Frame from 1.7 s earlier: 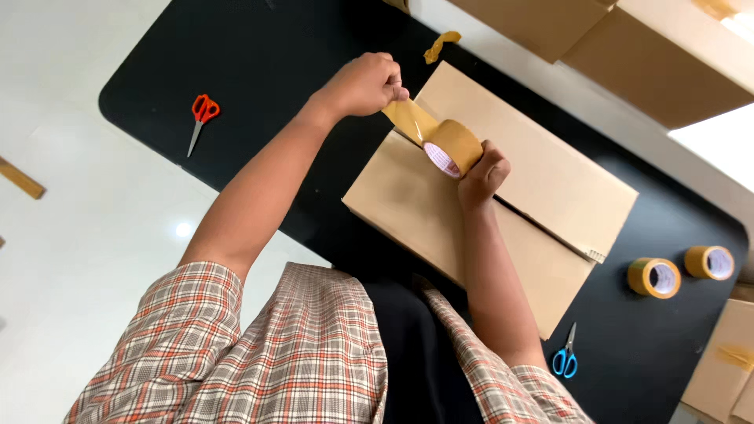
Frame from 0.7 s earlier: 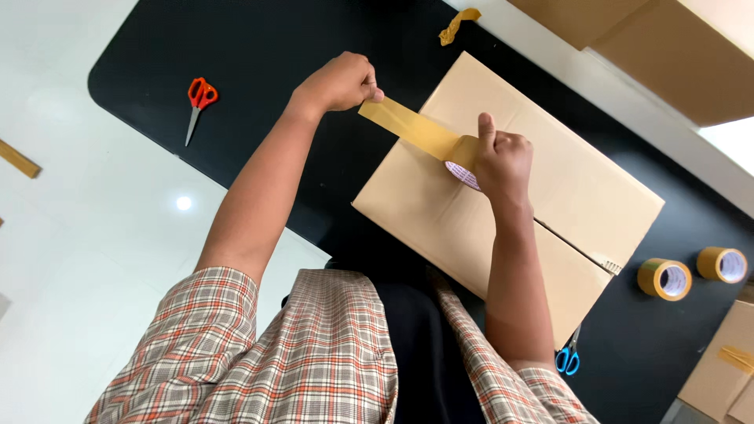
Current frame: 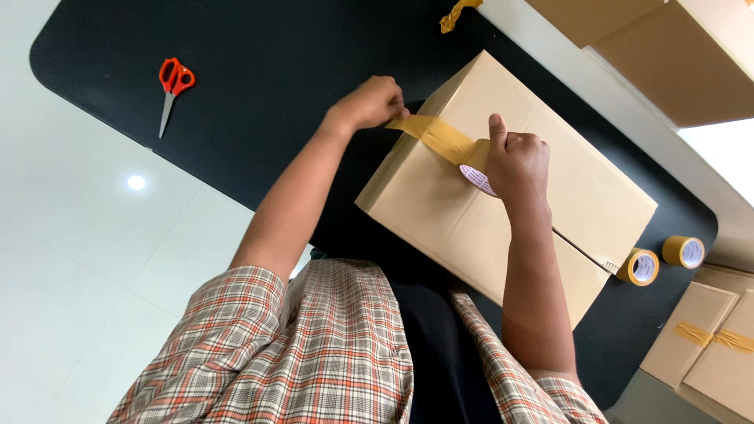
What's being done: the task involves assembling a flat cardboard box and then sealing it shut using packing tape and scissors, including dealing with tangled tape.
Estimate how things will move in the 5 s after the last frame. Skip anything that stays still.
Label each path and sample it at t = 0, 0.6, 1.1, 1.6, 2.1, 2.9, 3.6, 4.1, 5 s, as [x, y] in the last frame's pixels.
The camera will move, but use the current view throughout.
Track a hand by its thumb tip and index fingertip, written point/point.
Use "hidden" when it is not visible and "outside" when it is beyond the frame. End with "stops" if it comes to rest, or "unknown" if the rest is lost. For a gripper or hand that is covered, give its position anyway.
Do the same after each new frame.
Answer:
cardboard box: [509, 188] [509, 188] [509, 188] [509, 188] [536, 199] [542, 202] [543, 194] [551, 180] [561, 195]
brown packing tape roll: [482, 168] [496, 169] [502, 162] [507, 155] [516, 163] [524, 166] [511, 159] [495, 152] [518, 172]
left hand: [407, 115]/[397, 115] [399, 141]/[386, 115] [389, 159]/[383, 124] [398, 163]/[396, 138] [404, 166]/[402, 159] [474, 183]/[458, 111] [470, 180]/[493, 109] [511, 75]/[504, 57] [496, 97]/[509, 72]
right hand: [496, 116]/[510, 168] [498, 122]/[510, 164] [541, 120]/[533, 144] [555, 158]/[519, 152] [564, 174]/[529, 158] [534, 175]/[541, 165] [520, 157]/[526, 157] [518, 151]/[518, 145] [538, 152]/[539, 157]

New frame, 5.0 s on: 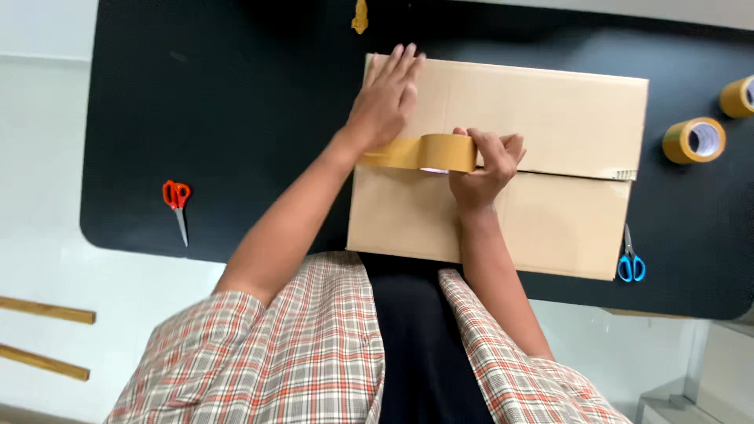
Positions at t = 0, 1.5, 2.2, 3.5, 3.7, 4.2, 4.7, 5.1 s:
cardboard box: [500, 167] [443, 146] [429, 136] [343, 132] [340, 133] [357, 120] [354, 126] [354, 126]
brown packing tape roll: [447, 154] [504, 160] [542, 161] [483, 144] [486, 147] [495, 174] stops
left hand: [413, 83]/[423, 54] [388, 92]/[385, 63] [412, 79]/[405, 50] [392, 99]/[406, 73] [404, 97]/[403, 75] [437, 115]/[431, 74] [447, 135]/[468, 110] [409, 131]/[418, 100]
right hand: [460, 131]/[463, 136] [520, 168]/[522, 143] [551, 152]/[556, 141] [510, 148]/[506, 124] [515, 152]/[508, 127] [487, 171]/[491, 160] [484, 184]/[513, 151] [422, 164]/[449, 138]

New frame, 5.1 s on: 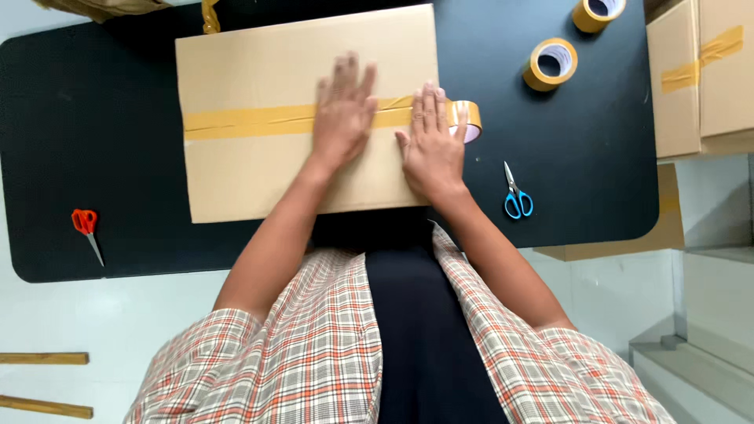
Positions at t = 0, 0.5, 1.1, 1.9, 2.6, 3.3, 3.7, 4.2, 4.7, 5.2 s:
cardboard box: [310, 117] [333, 123] [323, 138] [205, 207] stops
brown packing tape roll: [464, 121] [464, 121] [464, 121] [345, 107] [372, 128] [307, 39] [267, 85] [273, 104] [354, 117] [485, 148]
blue-handled scissors: [515, 196] [515, 196] [515, 196] [431, 141] [348, 196] [445, 146] [526, 160] stops
left hand: [375, 99]/[373, 63] [224, 123]/[223, 147] [208, 142]/[201, 115] [347, 80]/[336, 97] [369, 120]/[370, 101] [333, 53]/[323, 47] [314, 85]/[306, 93] [317, 87]/[320, 103] [379, 112]/[379, 108] [303, 155]/[306, 139]
right hand: [397, 130]/[417, 92] [349, 145]/[397, 103] [488, 160]/[477, 149] [437, 154]/[439, 144] [364, 169]/[375, 193] [462, 151]/[466, 140] [369, 144]/[368, 119] [323, 151]/[339, 121] [416, 113]/[414, 116] [486, 162]/[477, 161]

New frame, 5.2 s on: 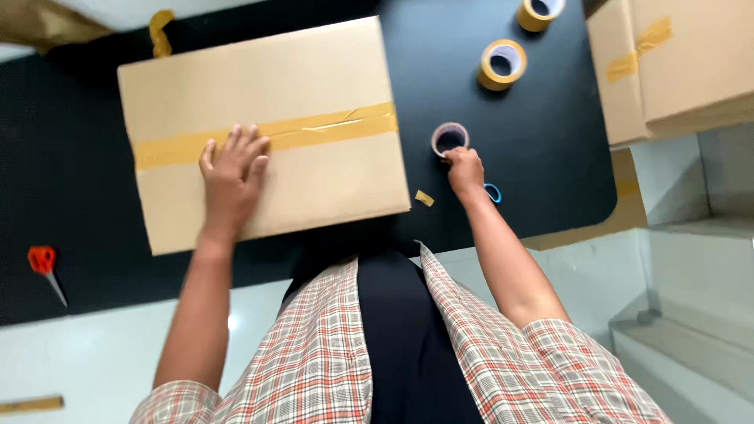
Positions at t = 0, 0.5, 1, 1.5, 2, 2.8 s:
cardboard box: [264, 135] [308, 127] [351, 118] [318, 120] [338, 161] [357, 107]
brown packing tape roll: [450, 141] [470, 80] stops
left hand: [265, 157]/[268, 141] [171, 169]/[189, 169] [242, 198]/[226, 157] [208, 210]/[210, 194] [216, 193]/[232, 191] [236, 142]/[260, 133]
right hand: [451, 157]/[443, 156] [423, 114]/[415, 107] [460, 146]/[472, 82] [457, 168]/[451, 149] [487, 125]/[454, 127] [496, 138]/[476, 124]

